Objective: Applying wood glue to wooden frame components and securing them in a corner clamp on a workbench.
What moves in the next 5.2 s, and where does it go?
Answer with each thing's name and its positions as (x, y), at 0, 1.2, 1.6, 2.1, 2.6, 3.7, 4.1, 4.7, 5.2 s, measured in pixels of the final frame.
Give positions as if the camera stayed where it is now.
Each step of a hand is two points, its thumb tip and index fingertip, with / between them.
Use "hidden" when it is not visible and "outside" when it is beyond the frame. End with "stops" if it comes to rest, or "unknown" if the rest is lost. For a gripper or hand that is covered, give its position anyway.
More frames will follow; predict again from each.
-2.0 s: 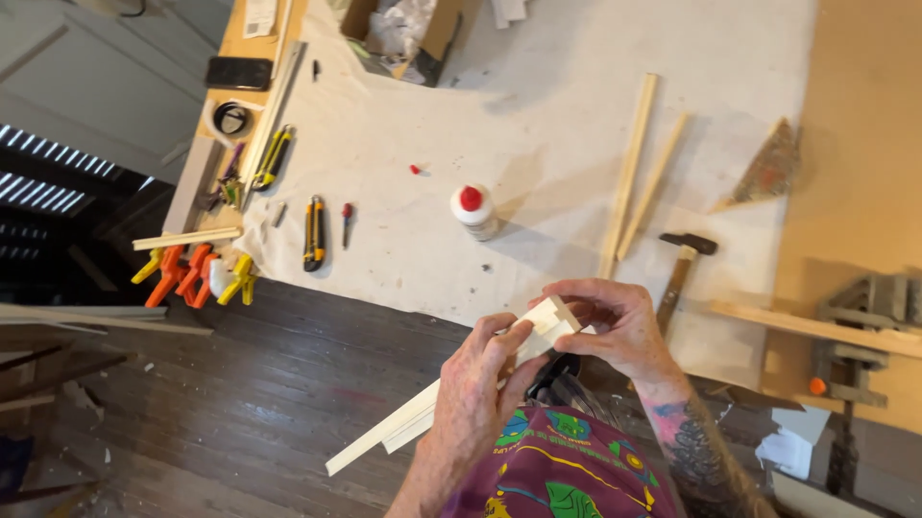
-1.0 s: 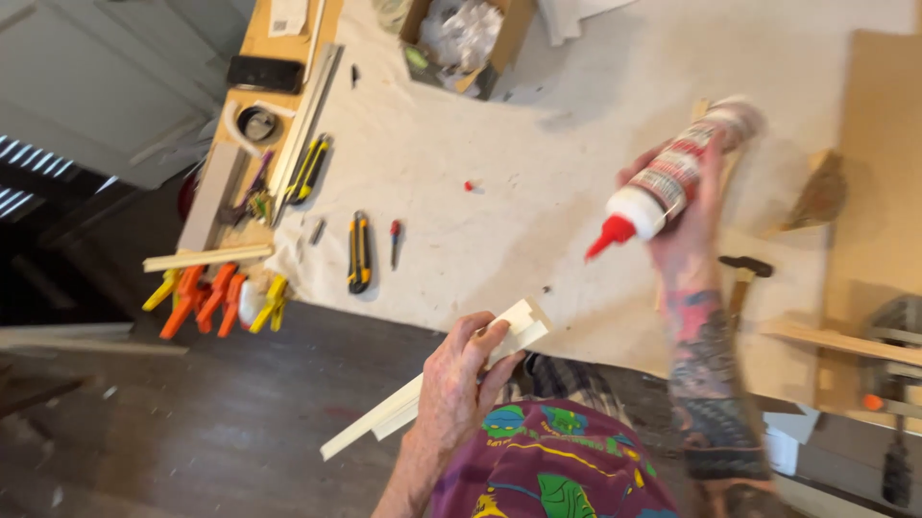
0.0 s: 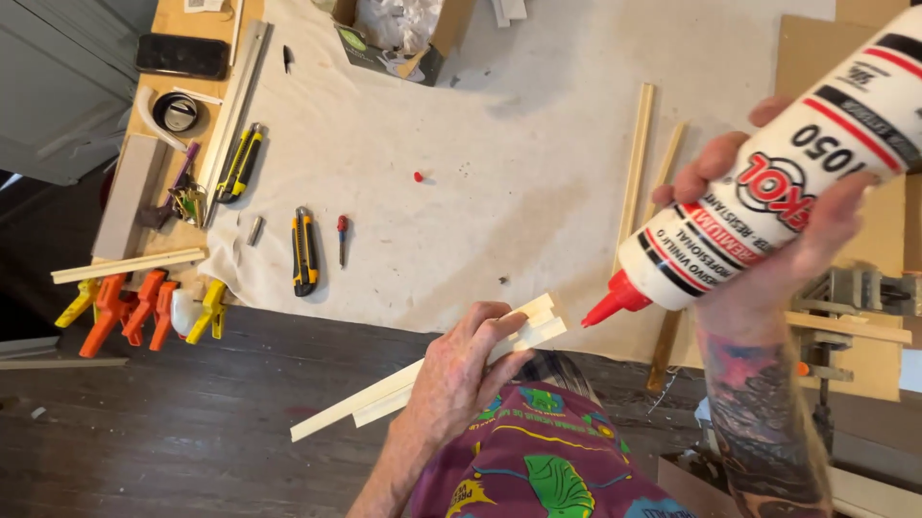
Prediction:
white glue bottle with red nozzle: (771, 180) (754, 182) (743, 180) (556, 121) (518, 135) (508, 149) stops
long wooden frame strip: (412, 374) (419, 375) (418, 374) (386, 393) (355, 422) (403, 374) (404, 373) stops
short wooden frame strip: (403, 397) (404, 403) (404, 400) (379, 418) (348, 450) (387, 398) stops
left hand: (526, 352)/(518, 319) (536, 371)/(532, 338) (536, 374)/(535, 339) (500, 370)/(489, 341) (460, 379)/(450, 348) (517, 397)/(515, 354) (520, 396)/(520, 352) (526, 395)/(526, 351) (528, 392)/(528, 348)
right hand: (860, 192)/(763, 124) (826, 180)/(727, 133) (814, 155)/(720, 116) (555, 150)/(542, 107) (517, 161)/(506, 170) (611, 359)/(572, 353) (613, 348)/(577, 342) (616, 334)/(583, 326) (631, 359)/(592, 340)

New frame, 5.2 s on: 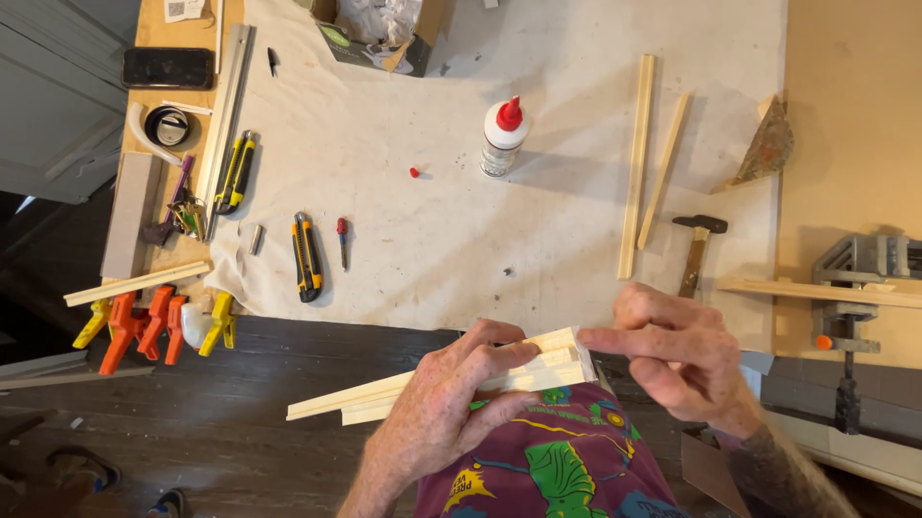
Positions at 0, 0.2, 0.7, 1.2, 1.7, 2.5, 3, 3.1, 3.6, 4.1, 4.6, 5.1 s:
long wooden frame strip: (411, 380) (408, 378) (392, 391) (392, 391) (398, 394) (426, 404) (555, 410) (697, 364) (836, 384) outside (863, 329) (850, 266)
short wooden frame strip: (395, 407) (392, 405) (378, 421) (382, 428) (398, 444) (468, 478) outside outside outside outside outside outside
left hand: (533, 395)/(531, 351) (530, 394)/(525, 349) (527, 372)/(517, 331) (526, 374)/(516, 334) (529, 378)/(517, 338) (549, 414)/(542, 367) (667, 422)/(662, 379) (687, 419)/(684, 377) (833, 441)/(833, 393) outside outside outside
right hand: (638, 356)/(596, 339) (651, 386)/(608, 377) (627, 356)/(580, 327) (624, 389)/(566, 339) (668, 417)/(599, 340) (743, 458)/(631, 367) (833, 440)/(761, 387) (795, 463)/(741, 437) (867, 372)/(843, 352) outside outside outside

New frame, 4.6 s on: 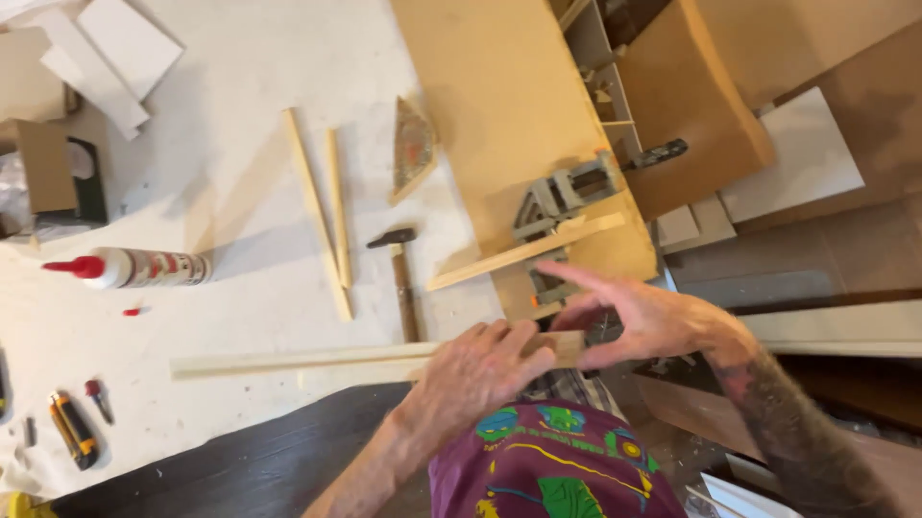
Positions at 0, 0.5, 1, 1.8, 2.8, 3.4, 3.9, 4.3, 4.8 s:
long wooden frame strip: (375, 354) (444, 266) (532, 243) (528, 121) (520, 123) (518, 126) (517, 133) stops
short wooden frame strip: (403, 371) (404, 288) (550, 192) (476, 187) (473, 208) (478, 178) stops
paint-stained triangular square: (412, 147) (412, 147) (412, 147) (412, 147) (412, 147) (412, 147) (498, 193) (527, 197) (535, 199)
left hand: (512, 353)/(543, 347) (521, 332)/(529, 323) (595, 287)/(613, 280) (484, 238)/(493, 238) (482, 281)/(503, 247) (421, 182)/(411, 159) (488, 218)/(467, 193) (514, 220)/(502, 192) (520, 223)/(511, 191)
right hand: (578, 359)/(544, 264) (583, 362)/(554, 293) (574, 240)/(536, 200) (529, 114)/(526, 62) (518, 129)/(518, 88) (518, 136)/(515, 91) (518, 132)/(527, 93) stops

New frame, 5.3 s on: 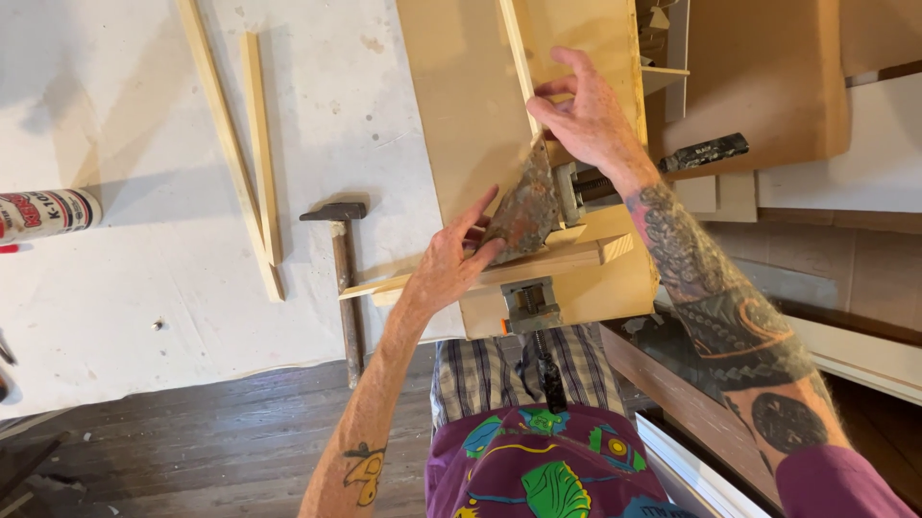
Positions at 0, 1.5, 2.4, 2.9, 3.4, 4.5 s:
short wooden frame strip: (411, 279) (424, 280) (458, 267) (443, 274) stops
thick wooden spacer board: (507, 270) (492, 274) (485, 275) (466, 286) (475, 278) (473, 279)
left hand: (500, 243)/(496, 187) (462, 268)/(459, 244) (453, 268)/(472, 250) (524, 280)/(539, 274) (521, 274)/(535, 268) (509, 275)/(532, 269)
right hand: (528, 104)/(552, 51) (584, 283)/(580, 237) (568, 269)/(560, 220) (571, 272)/(580, 223) (549, 398)/(568, 374) (544, 381)/(532, 381)

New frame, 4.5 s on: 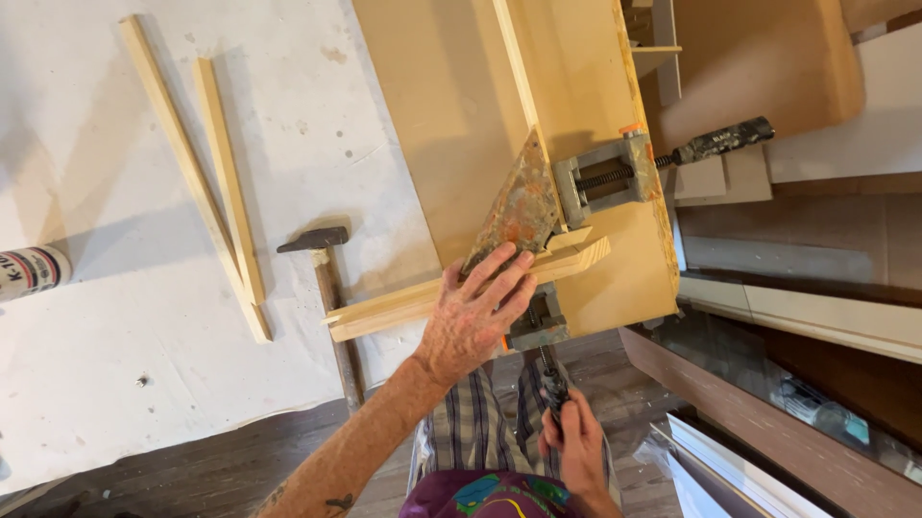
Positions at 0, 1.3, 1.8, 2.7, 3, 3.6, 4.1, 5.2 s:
long wooden frame strip: (520, 79) (520, 79) (520, 79) (529, 70) (531, 76) (537, 57) (558, 33) (559, 21)
paint-stained triangular square: (526, 209) (525, 211) (526, 194) (527, 195) (528, 196) (529, 193) (530, 187) (524, 193)
left hand: (507, 287)/(532, 277) (516, 290)/(535, 278) (553, 288)/(559, 242) (568, 272)/(559, 235) (566, 272)/(566, 233) (564, 270)/(568, 228) (574, 277)/(573, 241) (572, 275)/(565, 241)
right hand: (562, 398)/(549, 400) (527, 395)/(552, 402) (559, 95)/(565, 82) (521, 56)/(521, 27) (524, 67)/(522, 31) (529, 79)/(528, 44) (535, 83)/(530, 36) (723, 148)/(705, 123)

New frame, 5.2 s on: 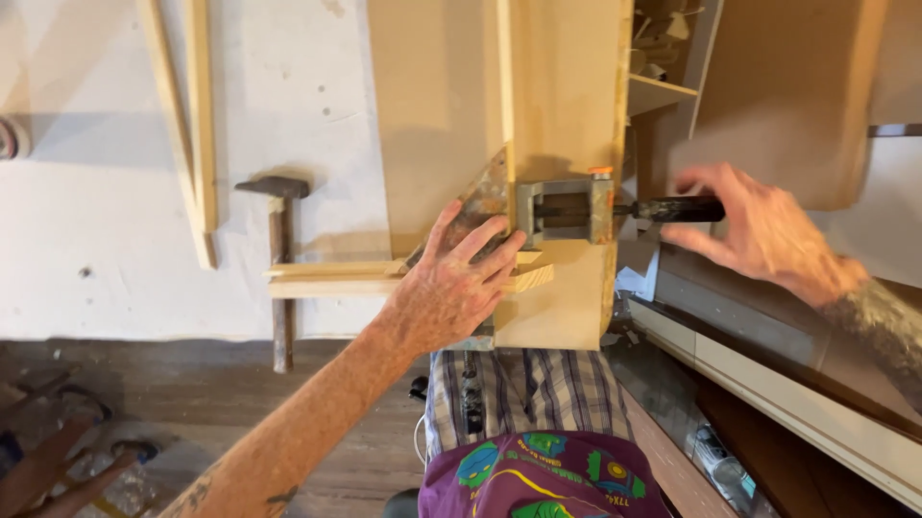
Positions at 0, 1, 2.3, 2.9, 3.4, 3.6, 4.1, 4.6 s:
black paint-flecked clamp screw handle: (683, 209) (681, 210) (675, 213) (663, 210) (655, 209) (654, 217) (669, 220) (679, 212)
right hand: (685, 213)/(678, 183) (675, 218)/(679, 189) (665, 231)/(674, 199) (649, 227)/(662, 198) (635, 224)/(670, 230) (638, 226)/(675, 237) (660, 271)/(678, 227) (459, 373)/(451, 403)

